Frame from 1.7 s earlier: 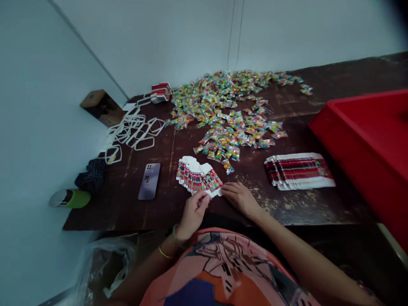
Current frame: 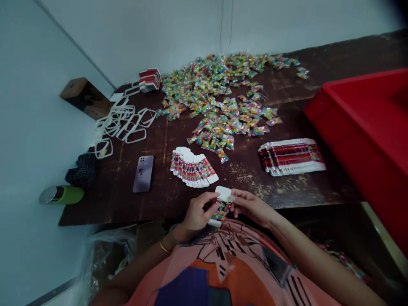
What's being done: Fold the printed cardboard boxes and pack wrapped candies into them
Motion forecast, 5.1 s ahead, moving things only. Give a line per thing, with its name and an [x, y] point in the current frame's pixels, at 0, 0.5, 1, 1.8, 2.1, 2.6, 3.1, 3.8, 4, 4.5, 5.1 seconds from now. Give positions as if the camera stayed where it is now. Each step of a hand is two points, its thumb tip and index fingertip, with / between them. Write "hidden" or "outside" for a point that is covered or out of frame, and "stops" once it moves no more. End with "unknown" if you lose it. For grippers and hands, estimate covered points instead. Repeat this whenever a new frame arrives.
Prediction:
printed cardboard candy box: [221, 207] [218, 213] [215, 214] [225, 194] [226, 197] [226, 196] [230, 192] hidden hidden hidden hidden
wrapped colorful candy packet: [222, 156] [222, 156] [222, 156] [236, 199] hidden hidden hidden hidden hidden hidden hidden
printed cardboard candy box: [208, 171] [208, 171] [208, 171] [208, 171] [208, 171] [208, 171] [208, 171] [208, 171] [208, 171] [202, 189] [220, 199]
left hand: [218, 205]/[219, 196] [218, 203]/[218, 186] [218, 207]/[220, 189] [228, 204]/[227, 191] [233, 208]/[232, 192] [225, 190]/[233, 192] [228, 191]/[237, 189] [220, 196]/[224, 188] [207, 193]/[210, 193] [206, 192]/[213, 186] [231, 211]/[225, 209]
right hand: [231, 199]/[229, 200] [221, 202]/[221, 208] [222, 198]/[211, 194] [244, 199]/[241, 194] [231, 193]/[229, 194] [239, 193]/[233, 189] [236, 191]/[226, 186] unknown

